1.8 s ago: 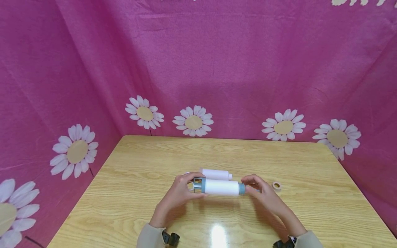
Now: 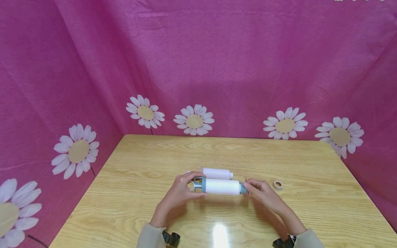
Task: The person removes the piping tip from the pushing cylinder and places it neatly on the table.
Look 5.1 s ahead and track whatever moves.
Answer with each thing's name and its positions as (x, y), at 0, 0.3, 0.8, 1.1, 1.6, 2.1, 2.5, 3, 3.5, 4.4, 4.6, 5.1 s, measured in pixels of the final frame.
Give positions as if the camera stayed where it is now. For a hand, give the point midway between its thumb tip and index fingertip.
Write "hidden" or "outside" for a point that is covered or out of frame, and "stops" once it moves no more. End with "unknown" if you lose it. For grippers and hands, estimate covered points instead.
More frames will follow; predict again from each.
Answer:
white piping cylinder with teal handle: (218, 187) (217, 187) (217, 187) (216, 188) (215, 193) (214, 195) (214, 195) (214, 195) (214, 189) stops
teal screw ring: (243, 188) (242, 188) (242, 187) (246, 186) (247, 185) (246, 186) (245, 187) (245, 187) (244, 188) (229, 189) (226, 189) (224, 188)
teal piping tip: (252, 189) (252, 189) (252, 189) (253, 190) (254, 189) (254, 191) (253, 191) (253, 191) (252, 191) (236, 192) (234, 193) (231, 190)
left hand: (209, 183) (208, 183) (208, 183) (207, 183) (206, 188) (205, 192) (205, 192) (204, 191) (204, 182) (225, 188) stops
right hand: (244, 184) (242, 185) (242, 185) (245, 183) (246, 183) (245, 183) (245, 185) (244, 185) (244, 185) (229, 187) (227, 188) (232, 185)

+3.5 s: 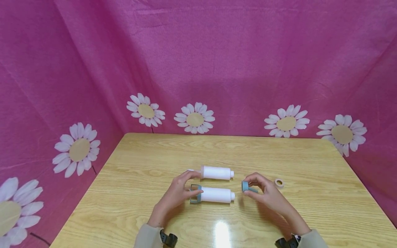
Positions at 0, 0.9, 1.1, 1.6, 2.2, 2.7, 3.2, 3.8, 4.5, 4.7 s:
teal screw ring: (245, 186) (229, 187) (227, 188) (225, 186) (223, 186) (225, 190) (224, 191) (229, 190) (243, 188) (248, 189)
teal piping tip: (252, 189) (237, 191) (235, 191) (231, 188) (231, 187) (225, 190) (225, 191) (222, 190) (223, 188) (226, 188)
left hand: (205, 181) (225, 186) (228, 186) (226, 184) (224, 184) (225, 187) (225, 188) (222, 187) (223, 187) (226, 188)
right hand: (244, 183) (230, 185) (228, 186) (232, 184) (235, 187) (233, 188) (227, 187) (230, 188) (243, 186) (248, 186)

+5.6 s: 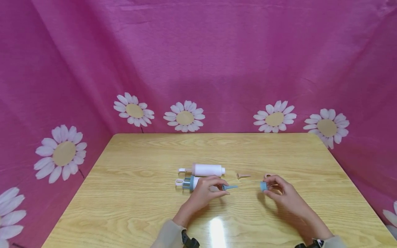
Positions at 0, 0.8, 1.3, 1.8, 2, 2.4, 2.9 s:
teal screw ring: (264, 186) (273, 190) (275, 192) stops
teal piping tip: (230, 187) (233, 190) (234, 191) (244, 192) stops
left hand: (230, 187) (234, 190) (235, 191) (246, 191) (248, 191) (247, 190) (244, 192)
right hand: (263, 184) (272, 188) (272, 190) stops

